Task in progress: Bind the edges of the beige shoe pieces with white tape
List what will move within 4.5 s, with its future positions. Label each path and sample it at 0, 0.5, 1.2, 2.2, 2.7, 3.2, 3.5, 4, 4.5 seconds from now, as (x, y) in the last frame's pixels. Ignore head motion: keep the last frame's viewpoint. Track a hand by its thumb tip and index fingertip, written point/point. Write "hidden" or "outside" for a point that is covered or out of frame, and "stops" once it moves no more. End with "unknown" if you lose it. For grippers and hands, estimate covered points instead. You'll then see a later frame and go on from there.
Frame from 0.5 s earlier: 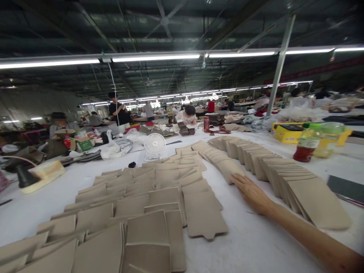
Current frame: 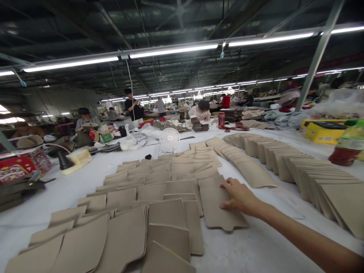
beige shoe piece: (220, 203) outside outside outside hidden hidden hidden hidden hidden
right hand: (220, 202)/(221, 189) outside outside outside unknown

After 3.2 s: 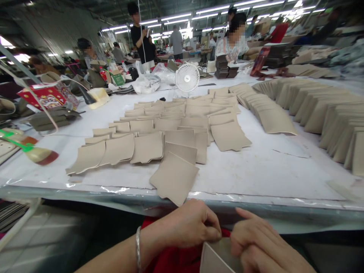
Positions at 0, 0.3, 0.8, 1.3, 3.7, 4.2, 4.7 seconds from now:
beige shoe piece: (219, 259) (216, 264) (216, 266) (223, 264) (283, 125) stops
beige shoe piece: (230, 136) (230, 136) (230, 136) (230, 136) (229, 140) (237, 138) (217, 219)
left hand: (215, 237)/(218, 245) (214, 243)/(209, 253) (203, 254)/(208, 267) (213, 249)/(225, 258) unknown

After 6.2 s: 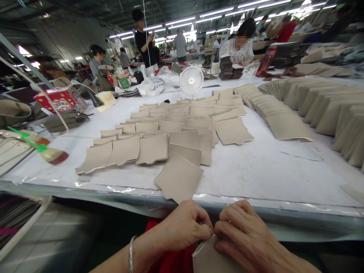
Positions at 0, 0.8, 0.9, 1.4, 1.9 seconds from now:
beige shoe piece: (214, 258) (213, 262) (213, 264) (217, 264) (219, 266)
left hand: (207, 236)/(213, 241) (206, 237)/(210, 246) (212, 235)/(208, 248) (205, 245)/(210, 254) (210, 246)/(220, 259)
right hand: (217, 233)/(220, 241) (228, 270)/outside (227, 252)/(233, 268) (219, 235)/(221, 249) (220, 239)/(226, 253)

